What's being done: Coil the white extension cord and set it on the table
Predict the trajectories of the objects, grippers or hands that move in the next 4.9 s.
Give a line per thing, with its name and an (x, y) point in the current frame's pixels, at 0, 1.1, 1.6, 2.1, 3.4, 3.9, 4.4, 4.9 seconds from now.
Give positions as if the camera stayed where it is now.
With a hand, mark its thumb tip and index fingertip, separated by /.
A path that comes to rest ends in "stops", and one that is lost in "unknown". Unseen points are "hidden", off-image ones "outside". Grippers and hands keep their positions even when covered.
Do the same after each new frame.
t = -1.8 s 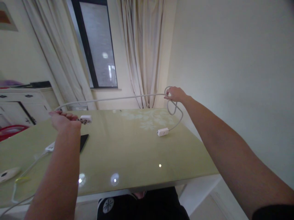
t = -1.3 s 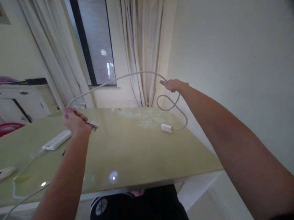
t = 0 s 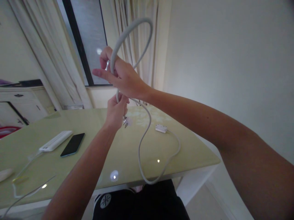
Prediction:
white extension cord: (147, 111) (129, 127) (133, 98) (130, 126) (145, 96) (131, 113) (130, 130) (131, 107)
left hand: (130, 92)/(124, 100) (116, 99)/(115, 97) (100, 95)/(102, 89) (85, 117)/(87, 114) (126, 138)/(129, 141) (118, 122)/(117, 121) (104, 114)/(103, 112) (97, 110)/(100, 113)
right hand: (90, 71)/(101, 69) (144, 127)/(143, 129) (144, 132)/(145, 133) (165, 88)/(162, 88) (164, 46)/(169, 55) (165, 100)/(169, 101) (166, 146)/(171, 144) (150, 114)/(150, 114)

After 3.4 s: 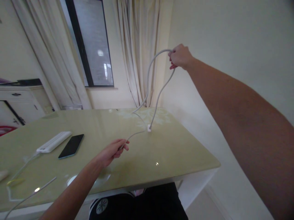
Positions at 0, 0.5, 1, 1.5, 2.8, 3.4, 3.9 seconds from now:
white extension cord: (146, 98) (131, 114) (130, 132) (131, 109) (135, 120) (128, 133) (134, 115)
left hand: (127, 140)/(129, 143) (118, 124)/(117, 123) (104, 115)/(103, 114) (98, 112)/(101, 114) (101, 116)/(104, 118) (123, 125)/(121, 130) (108, 112)/(110, 119)
right hand: (166, 50)/(171, 59) (165, 103)/(170, 103) (166, 149)/(171, 147) (150, 116)/(151, 116) (132, 129)/(135, 130) (125, 135)/(133, 132) (140, 118)/(143, 123)

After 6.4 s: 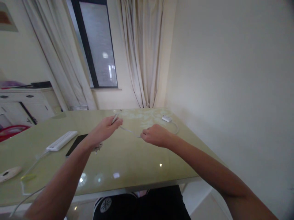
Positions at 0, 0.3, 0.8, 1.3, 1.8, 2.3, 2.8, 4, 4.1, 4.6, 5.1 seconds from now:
white extension cord: (132, 132) (130, 139) (131, 119) (127, 113) (127, 128) (124, 130) (124, 123) (128, 138) (132, 138) (131, 133) (132, 132)
left hand: (123, 120)/(118, 128) (136, 127)/(133, 136) (120, 115)/(124, 120) (112, 115)/(114, 119) (116, 116)/(119, 121) (108, 119)/(111, 119) (105, 118)/(107, 121) (108, 134)/(116, 138) (110, 134)/(116, 136) (111, 133)/(113, 129) (119, 140)/(120, 137)
right hand: (147, 136)/(146, 138) (132, 134)/(134, 134) (137, 113)/(145, 120) (133, 137)/(132, 137) (141, 138)/(140, 136) (145, 143)/(149, 139) (153, 132)/(155, 130) (154, 105)/(155, 112) (154, 106)/(156, 112) (156, 97)/(156, 103) (159, 90)/(157, 99)

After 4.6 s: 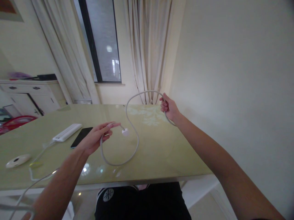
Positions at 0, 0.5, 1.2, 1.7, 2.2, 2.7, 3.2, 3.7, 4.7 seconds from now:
white extension cord: (134, 128) (136, 128) (135, 133) (135, 118) (140, 112) (128, 114) (108, 111) (140, 122) (126, 115)
left hand: (115, 127)/(117, 124) (122, 135)/(124, 132) (122, 114)/(124, 108) (125, 99)/(126, 103) (134, 100)/(135, 101) (123, 89)/(122, 90) (80, 80)/(78, 80) (124, 97)/(125, 99) (121, 105)/(123, 107)
right hand: (162, 93)/(161, 100) (167, 86)/(163, 96) (144, 143)/(151, 140) (146, 119)/(148, 117) unknown

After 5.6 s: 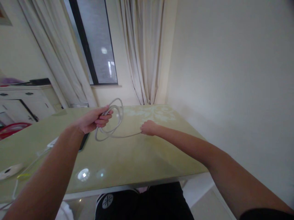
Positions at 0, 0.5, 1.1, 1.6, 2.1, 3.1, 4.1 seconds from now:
white extension cord: (117, 125) (134, 114) (133, 122) (146, 121) (154, 127) (167, 122) (168, 118)
left hand: (111, 108)/(110, 114) (135, 118)/(130, 123) (131, 110)/(132, 117) (136, 110)/(138, 114) (143, 119)/(146, 123) (145, 122)/(146, 126) (147, 132)/(148, 131)
right hand: (142, 133)/(144, 131) (135, 115)/(137, 116) (142, 110)/(138, 110) (147, 113)/(153, 112) (152, 118)/(155, 115) (169, 118)/(170, 110) (152, 138)/(155, 139)

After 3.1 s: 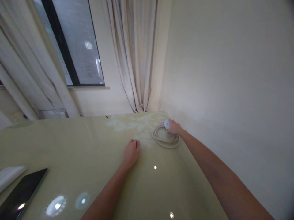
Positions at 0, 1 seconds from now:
left hand: (138, 141)/(139, 145) (141, 159)/(143, 156)
right hand: (168, 131)/(168, 121) (148, 170)/(152, 169)

